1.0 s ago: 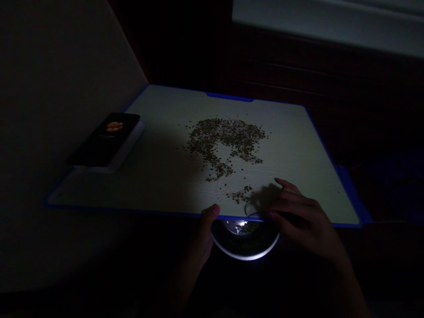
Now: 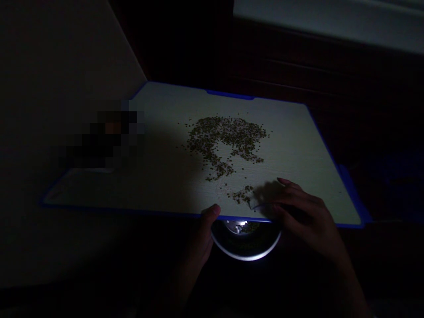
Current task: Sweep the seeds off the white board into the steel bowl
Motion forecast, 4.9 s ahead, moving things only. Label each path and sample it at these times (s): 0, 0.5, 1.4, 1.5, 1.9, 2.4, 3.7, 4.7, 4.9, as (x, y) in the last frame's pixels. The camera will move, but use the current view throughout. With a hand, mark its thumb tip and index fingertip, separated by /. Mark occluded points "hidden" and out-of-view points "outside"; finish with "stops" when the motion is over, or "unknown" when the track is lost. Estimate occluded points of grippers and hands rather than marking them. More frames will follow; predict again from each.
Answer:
small metal spoon: (264, 206) (263, 209) (260, 199) (259, 199) (261, 205) (261, 206) (260, 214) (265, 205) (261, 202)
right hand: (273, 210)/(267, 208) (272, 214)/(268, 214) (271, 206)/(263, 201) (271, 207)/(264, 202) (272, 209)/(266, 206) (271, 211)/(264, 209) (270, 219)/(265, 218) (274, 210)/(268, 207) (272, 209)/(265, 205)

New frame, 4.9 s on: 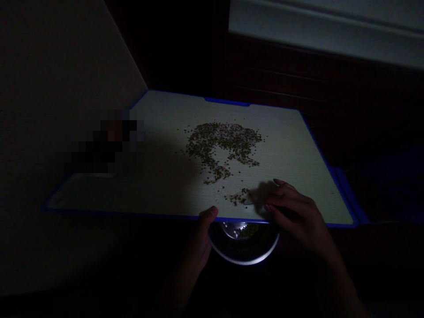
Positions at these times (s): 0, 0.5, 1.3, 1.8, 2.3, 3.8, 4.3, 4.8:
small metal spoon: (257, 203) (259, 209) (256, 212) (261, 192) (260, 191) (260, 203) (258, 209) (257, 211)
right hand: (267, 210)/(260, 207) (266, 214)/(261, 213) (267, 215)/(264, 214) (270, 199)/(264, 196) (270, 197)/(263, 194) (267, 208)/(260, 206) (267, 214)/(262, 213) (268, 215)/(263, 214)

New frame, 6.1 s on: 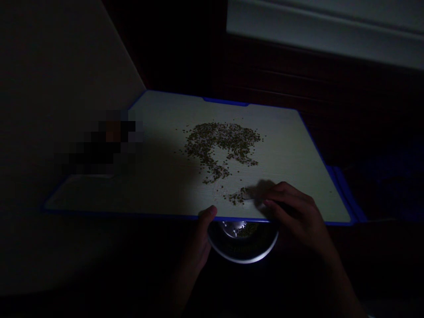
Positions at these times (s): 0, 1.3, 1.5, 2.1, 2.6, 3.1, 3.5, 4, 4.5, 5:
small metal spoon: (256, 200) (256, 212) (255, 212) (254, 198) (256, 189) (259, 192) (259, 186) (258, 188) (257, 188) (259, 190)
right hand: (267, 205)/(259, 203) (264, 216)/(260, 215) (265, 216)/(260, 216) (265, 205)/(258, 201) (268, 198)/(260, 194) (267, 200)/(260, 196) (268, 193)/(263, 189) (268, 196)/(261, 190) (267, 195)/(258, 190) (270, 195)/(262, 193)

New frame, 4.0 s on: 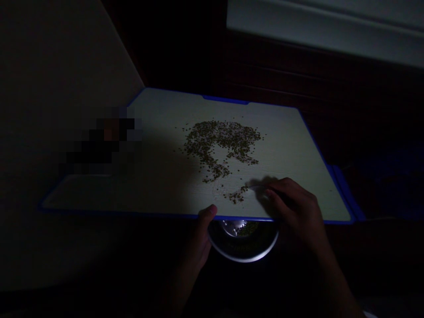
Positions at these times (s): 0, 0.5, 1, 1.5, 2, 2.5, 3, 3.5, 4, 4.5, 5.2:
small metal spoon: (258, 187) (257, 186) (259, 189) (260, 195) (256, 205) (257, 208) (258, 187) (258, 190) (259, 196) (257, 202) (256, 209)
right hand: (268, 194)/(261, 189) (268, 194)/(258, 189) (270, 194)/(262, 192) (269, 199)/(263, 200) (264, 207)/(260, 208) (266, 210)/(260, 210) (271, 194)/(265, 191) (269, 196)/(261, 195) (269, 200)/(263, 199) (265, 207)/(260, 205) (266, 211)/(261, 210)

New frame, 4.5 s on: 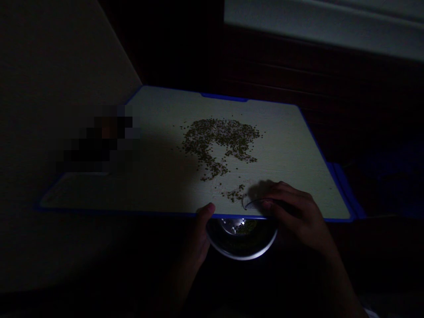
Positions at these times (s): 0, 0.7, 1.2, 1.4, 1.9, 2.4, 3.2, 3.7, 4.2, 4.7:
small metal spoon: (256, 201) (255, 207) (258, 188) (257, 191) (258, 196) (258, 200) (255, 207) (254, 206) (254, 195) (257, 184)
right hand: (263, 205)/(258, 204) (264, 209)/(260, 209) (267, 196)/(260, 193) (268, 195)/(259, 195) (269, 197)/(262, 200) (269, 200)/(263, 203) (265, 208)/(259, 209) (264, 209)/(260, 210) (262, 201)/(255, 195) (266, 193)/(262, 189)

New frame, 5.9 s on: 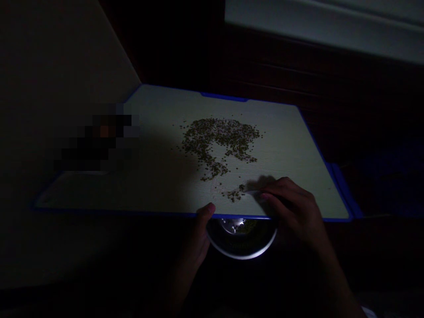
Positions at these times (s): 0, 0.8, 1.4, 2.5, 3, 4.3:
small metal spoon: (254, 191) (253, 197) (251, 207) (252, 194) (251, 199) (252, 203)
right hand: (266, 197)/(257, 195) (264, 202)/(257, 199) (261, 210)/(255, 209) (262, 200)/(255, 196) (262, 205)/(253, 200) (262, 206)/(255, 204)

